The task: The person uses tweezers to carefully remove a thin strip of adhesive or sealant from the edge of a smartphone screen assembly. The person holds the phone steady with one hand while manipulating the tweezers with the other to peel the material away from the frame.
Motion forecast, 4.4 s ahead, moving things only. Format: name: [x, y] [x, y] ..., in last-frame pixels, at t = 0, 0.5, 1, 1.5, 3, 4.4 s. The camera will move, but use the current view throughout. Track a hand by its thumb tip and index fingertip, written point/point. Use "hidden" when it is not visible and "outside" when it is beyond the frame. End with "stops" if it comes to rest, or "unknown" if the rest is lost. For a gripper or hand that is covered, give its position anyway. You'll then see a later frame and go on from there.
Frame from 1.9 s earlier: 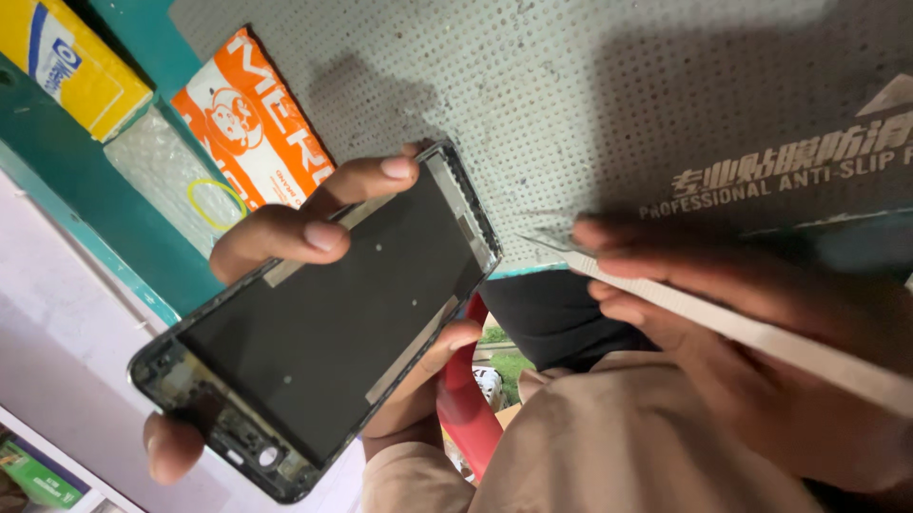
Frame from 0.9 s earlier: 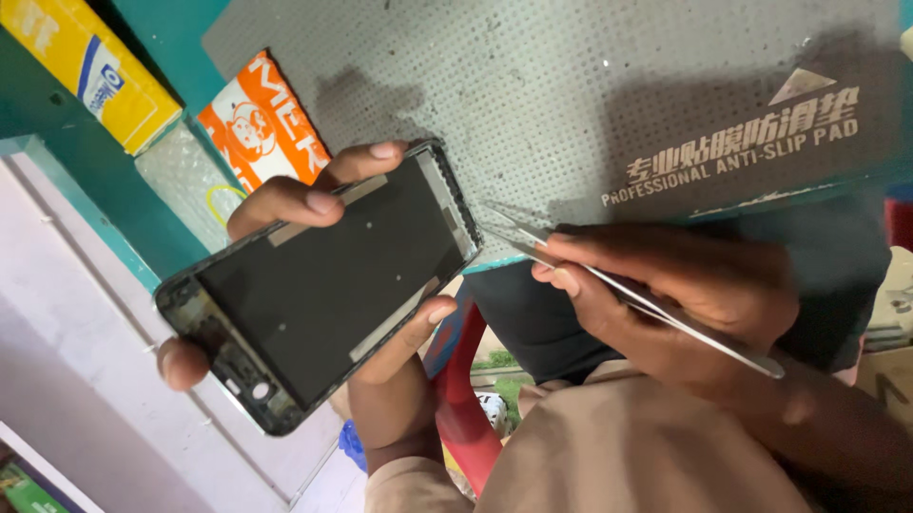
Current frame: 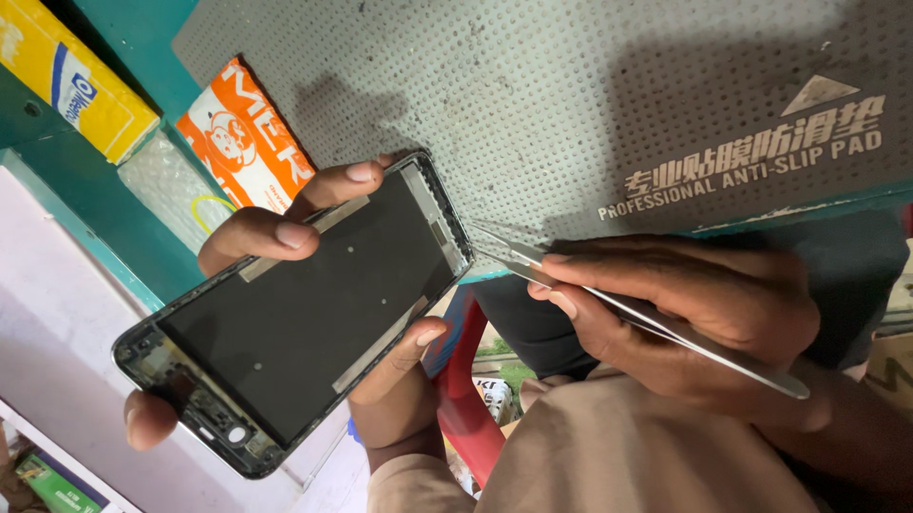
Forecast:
left hand: [435, 332]/[289, 221] [436, 333]/[296, 220] [432, 332]/[296, 225] [424, 344]/[305, 214] [425, 344]/[300, 218] [408, 345]/[301, 216]
right hand: [555, 300]/[555, 254] [554, 295]/[558, 253] [559, 294]/[555, 253] [556, 286]/[561, 248] [556, 288]/[555, 255] [558, 280]/[553, 248]

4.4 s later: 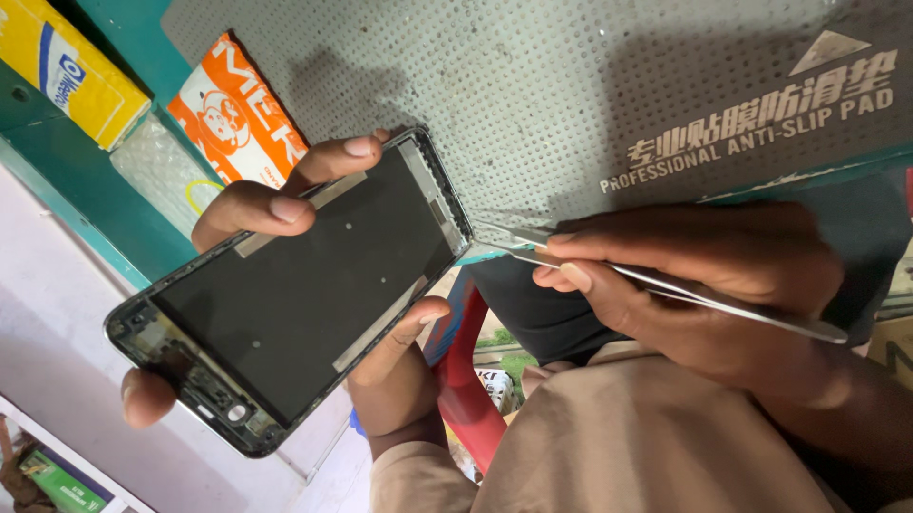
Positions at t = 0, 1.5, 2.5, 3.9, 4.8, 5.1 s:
black smartphone frame: [294, 289] [299, 345] [253, 345] [300, 292] stops
metal tweezers: [658, 285] [666, 332] [652, 305] [653, 288] [658, 279] [655, 279]
left hand: [411, 331]/[303, 198] [446, 377]/[313, 252] [433, 368]/[277, 249] [407, 340]/[305, 218] [204, 380]/[322, 218] [244, 370]/[317, 227]
right hand: [562, 263]/[556, 230] [579, 306]/[566, 283] [577, 299]/[555, 277] [571, 277]/[556, 237] [568, 260]/[570, 218] [573, 267]/[562, 225]

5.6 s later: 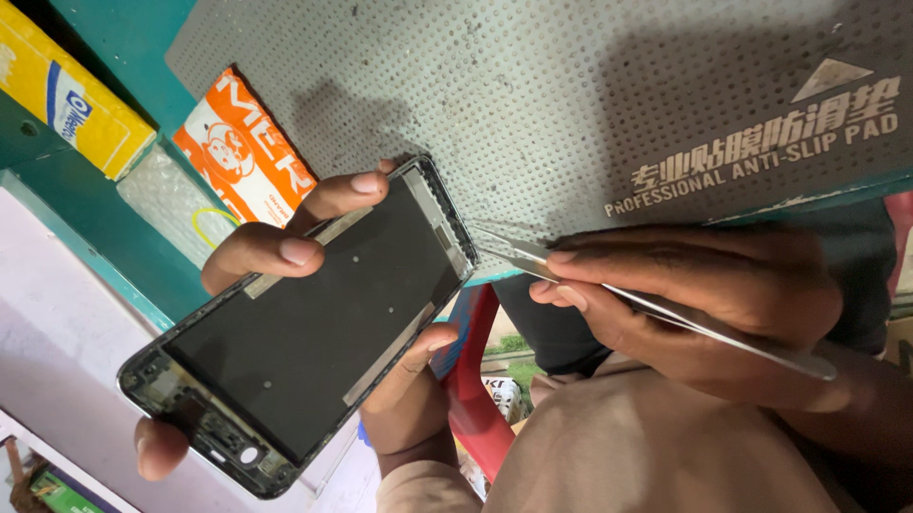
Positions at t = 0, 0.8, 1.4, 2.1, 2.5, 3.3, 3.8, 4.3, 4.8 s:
left hand: [168, 442]/[315, 248] [164, 440]/[309, 247] [160, 443]/[308, 247] [141, 455]/[298, 250] [143, 455]/[297, 246] [132, 457]/[292, 250] [119, 476]/[301, 270] stops

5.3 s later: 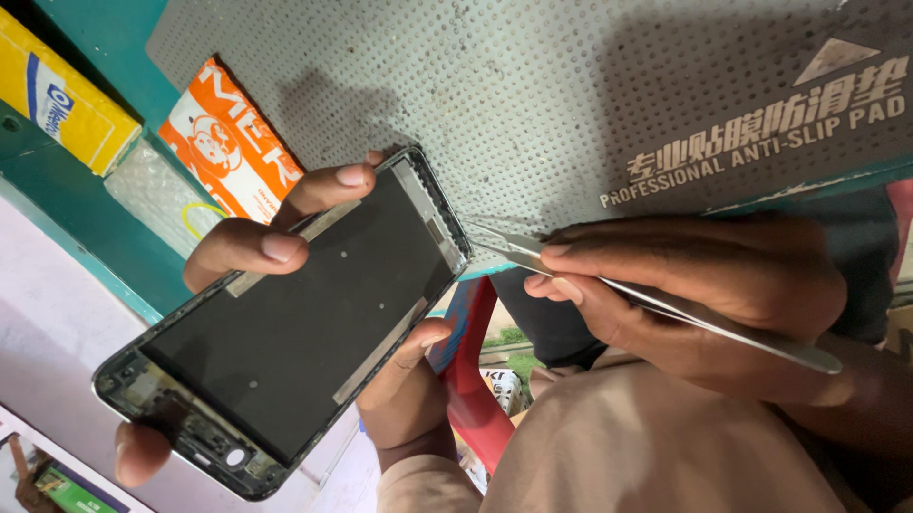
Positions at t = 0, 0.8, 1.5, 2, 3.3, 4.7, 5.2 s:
metal tweezers: [653, 301] [656, 293] [657, 297] [658, 292] [655, 294] [649, 310] [647, 324]
left hand: [117, 468]/[300, 250] [122, 453]/[292, 243] [131, 448]/[290, 241] [127, 451]/[282, 238] [136, 446]/[283, 241] [134, 448]/[287, 240] [419, 344]/[287, 219]
right hand: [555, 280]/[555, 243] [563, 276]/[559, 239] [562, 291]/[555, 249] [564, 287]/[547, 244] [558, 286]/[548, 243] [558, 289]/[560, 240] [565, 305]/[560, 259]

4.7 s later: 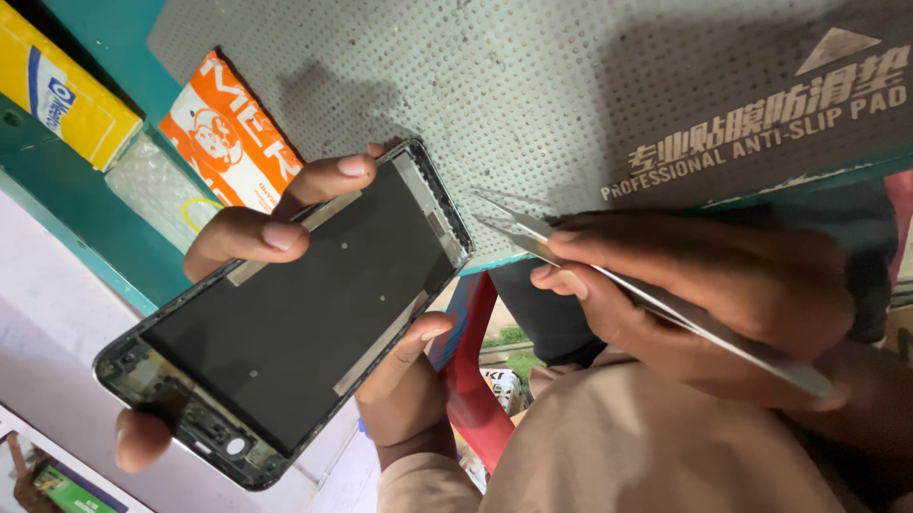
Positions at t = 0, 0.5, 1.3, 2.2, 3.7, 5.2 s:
left hand: [144, 434]/[294, 231] [423, 335]/[294, 209] [291, 395]/[288, 232] [361, 373]/[295, 238] [138, 446]/[290, 245] [142, 437]/[294, 234]
right hand: [562, 281]/[563, 232] [568, 297]/[564, 250] [563, 291]/[555, 256] [559, 294]/[556, 255] [563, 297]/[555, 261] [581, 285]/[562, 243]

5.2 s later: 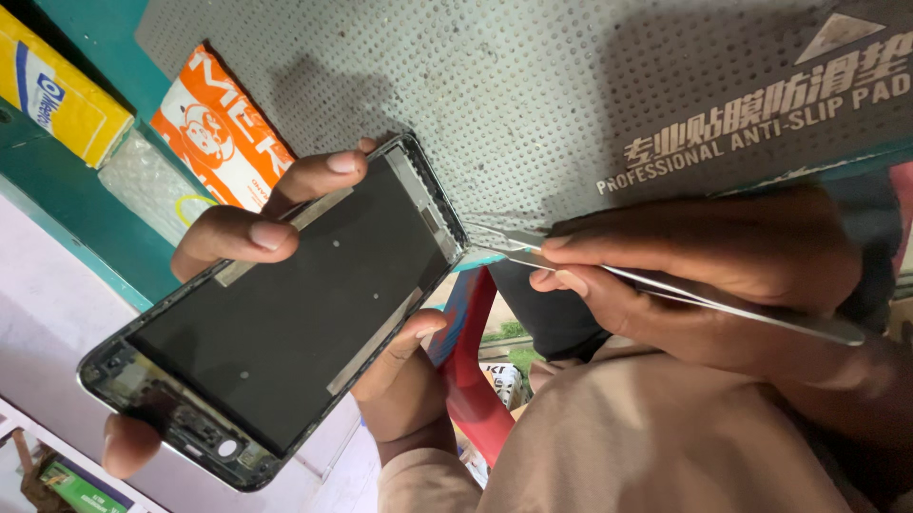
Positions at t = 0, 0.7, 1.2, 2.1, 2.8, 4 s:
black smartphone frame: [278, 308] [275, 309] [277, 305] [306, 316] [328, 323] [333, 328]
left hand: [127, 444]/[279, 232] [155, 442]/[282, 234] [126, 440]/[280, 233] [210, 465]/[305, 249] [429, 374]/[323, 280] [416, 372]/[326, 284]

